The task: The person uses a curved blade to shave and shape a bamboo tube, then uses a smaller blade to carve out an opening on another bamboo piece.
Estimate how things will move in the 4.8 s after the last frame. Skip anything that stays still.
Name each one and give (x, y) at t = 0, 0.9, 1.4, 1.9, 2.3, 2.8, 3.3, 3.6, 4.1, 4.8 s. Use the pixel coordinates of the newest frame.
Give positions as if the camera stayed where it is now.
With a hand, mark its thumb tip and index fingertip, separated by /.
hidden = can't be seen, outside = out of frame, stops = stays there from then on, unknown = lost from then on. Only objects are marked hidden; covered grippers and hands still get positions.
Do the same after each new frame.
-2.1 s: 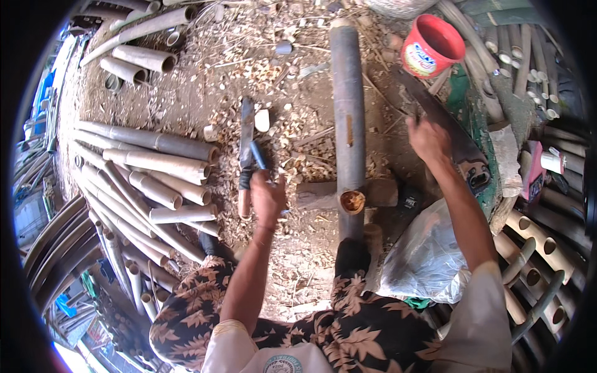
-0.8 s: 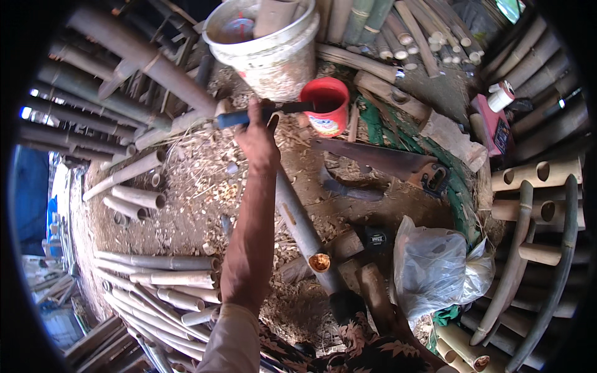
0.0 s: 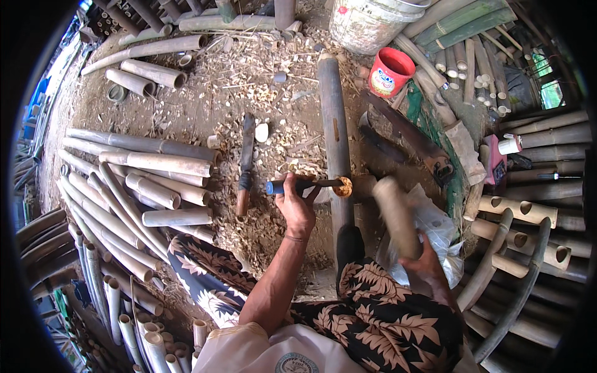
blue-handled chisel: (300, 185) hidden hidden (314, 190) (322, 203) (318, 198) (316, 188) (314, 188) (310, 188) (305, 188)
thick frayed bamboo mallet: (398, 220) (297, 153) (368, 174) (369, 169) (427, 161) (427, 164) (390, 139) (361, 161) (363, 165) (401, 164)
left hand: (287, 175)/(297, 177) (320, 176)/(314, 167) (340, 178)/(330, 167) (326, 183)/(319, 179) (332, 210)/(333, 204) (325, 194)/(325, 189) (326, 188)/(327, 185) (330, 184)/(327, 175) (336, 179)/(335, 170) (303, 167)/(308, 175)
right hand: (400, 263)/(417, 229) (345, 182)/(328, 139) (385, 199)/(363, 152) (386, 207)/(391, 145) (419, 205)/(446, 156) (422, 211)/(449, 161) (401, 204)/(443, 133) (363, 162)/(338, 147) (382, 207)/(386, 147) (403, 211)/(427, 155)

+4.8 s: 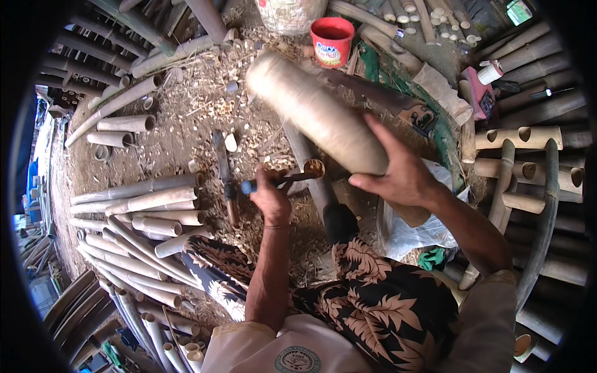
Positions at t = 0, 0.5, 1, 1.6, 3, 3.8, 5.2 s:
blue-handled chisel: (273, 182) (278, 176) (279, 182) (281, 190) hidden hidden (345, 146)
thick frayed bamboo mallet: (338, 131) (295, 114) (308, 153) (328, 119) (343, 149) (294, 154) (413, 179)
left hand: (263, 164)/(273, 169) (263, 162)/(274, 170) (298, 164)/(289, 151) (289, 183)/(278, 178) (329, 163)/(346, 146) (283, 175)/(289, 162) (347, 154)/(356, 133)
right hand: (356, 178)/(366, 110) (323, 179)/(328, 80) (338, 165)/(286, 136) (349, 177)/(361, 105) (365, 193)/(372, 130) (310, 143)/(256, 162) (412, 210)/(422, 183)

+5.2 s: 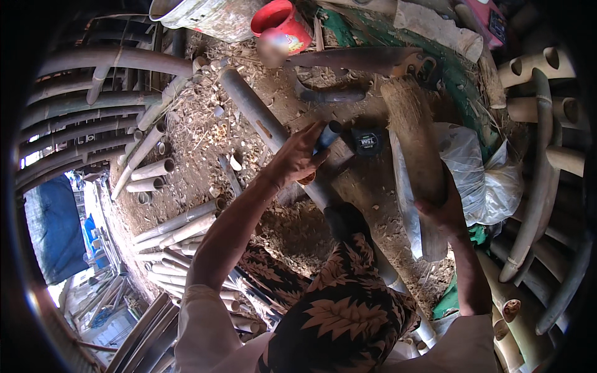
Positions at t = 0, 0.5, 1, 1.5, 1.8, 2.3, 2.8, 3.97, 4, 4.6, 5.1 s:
blue-handled chisel: (323, 143) (318, 150) (294, 159) (288, 162) (304, 172) (306, 138) (299, 138) (270, 160) (269, 167) (318, 126) (312, 151)
thick frayed bamboo mallet: (420, 159) (362, 132) (331, 142) (285, 114) (324, 132) (406, 124) (390, 88) (236, 79) (230, 105) (393, 89) (350, 139)
left hand: (329, 150)/(332, 124) (324, 157)/(332, 135) (303, 164)/(301, 147) (298, 166)/(296, 153) (308, 178)/(312, 162) (317, 143)/(309, 127) (311, 143)/(302, 128) (286, 173)/(286, 159) (285, 175)/(286, 160) (328, 131)/(324, 113) (324, 151)/(321, 134)
right hand: (418, 203)/(437, 158) (369, 200)/(391, 136) (358, 197)/(368, 115) (326, 204)/(348, 103) (347, 198)/(361, 117) (403, 175)/(424, 116) (381, 152)/(412, 78) (293, 177)/(274, 76) (291, 179)/(269, 80) (393, 168)/(415, 88) (359, 197)/(375, 129)

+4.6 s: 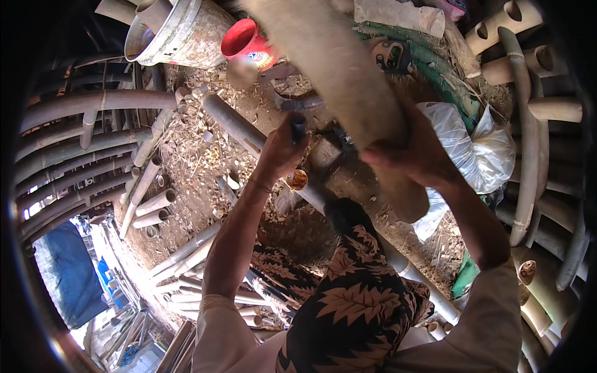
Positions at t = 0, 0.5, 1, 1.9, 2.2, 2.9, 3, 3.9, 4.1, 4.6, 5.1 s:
blue-handled chisel: (298, 133) (297, 157) (276, 165) (255, 170) (249, 180) hidden hidden hidden hidden (256, 173) (263, 164)
thick frayed bamboo mallet: (350, 84) (326, 138) (283, 104) (316, 92) (246, 93) (213, 199) (271, 172) (272, 158) (165, 158) (253, 103) (218, 129)
left hand: (308, 136)/(301, 120) (308, 155)/(302, 140) (288, 169)/(281, 156) (268, 165)/(267, 164) (260, 172)/(260, 173) (263, 193)/(254, 178) (271, 177)/(263, 164) (275, 170)/(264, 161) (270, 169)/(266, 159) (263, 159)/(263, 166) (274, 152)/(275, 151)
right hand: (365, 156)/(372, 77) (345, 191)/(348, 124) (314, 196)/(323, 91) (327, 158)/(331, 73) (289, 178)/(286, 58) (250, 213)/(189, 176) (297, 190)/(250, 154) (301, 183)/(247, 147) (223, 202)/(167, 121) (282, 161)/(282, 69) (261, 161)/(218, 103)

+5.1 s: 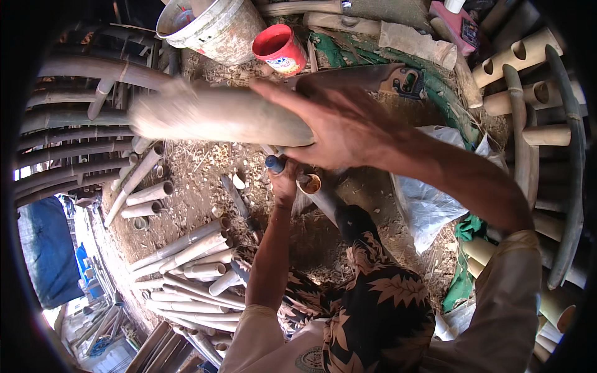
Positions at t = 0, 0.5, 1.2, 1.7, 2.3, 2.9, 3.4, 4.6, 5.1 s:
blue-handled chisel: (280, 167) (306, 176) (340, 192) (343, 190) (340, 193) (339, 185) (284, 170) (280, 176) (285, 176)
thick frayed bamboo mallet: (266, 117) (344, 146) (410, 210) (397, 188) (489, 190) (385, 186) (383, 148) (278, 122) (261, 137)
left hand: (292, 157)/(292, 156) (323, 179)/(318, 170) (359, 195)/(353, 184) (354, 195)/(351, 186) (353, 196)/(349, 187) (349, 189)/(344, 174) (297, 158)/(294, 159) (290, 162)/(292, 172) (299, 166)/(300, 165)
right hand: (300, 155)/(271, 92) (366, 209)/(376, 140) (384, 248)/(397, 207) (394, 247)/(411, 207) (436, 259)/(447, 217) (388, 237)/(403, 194) (389, 213)/(402, 153) (293, 184)/(293, 83) (305, 185)/(286, 106)

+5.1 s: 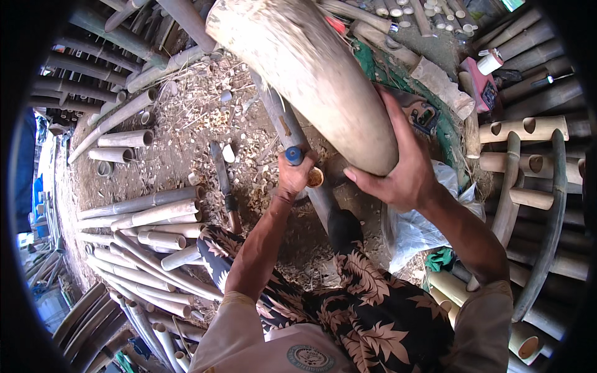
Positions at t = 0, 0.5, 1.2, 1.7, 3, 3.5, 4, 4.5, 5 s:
blue-handled chisel: (296, 158) (284, 155) (278, 183) (277, 182) (283, 165) (274, 197) (278, 195) (281, 192) (285, 190)
thick frayed bamboo mallet: (331, 103) (404, 168) (380, 131) (297, 99) (316, 122) (269, 132) (218, 220) (295, 177) (340, 163)
left hand: (313, 152)/(314, 152) (291, 153)/(286, 146) (279, 177)/(273, 175) (281, 173)/(277, 172) (286, 150)/(293, 151) (256, 189)/(268, 192) (288, 177)/(284, 161) (314, 172)/(310, 155) (290, 171)/(296, 180)
right hand: (353, 168)/(374, 86) (402, 215)/(421, 164) (391, 193)/(404, 132) (300, 149)/(276, 44) (352, 169)/(351, 98) (297, 180)/(280, 85) (264, 208)/(194, 208) (350, 195)/(300, 147) (362, 218)/(369, 150)

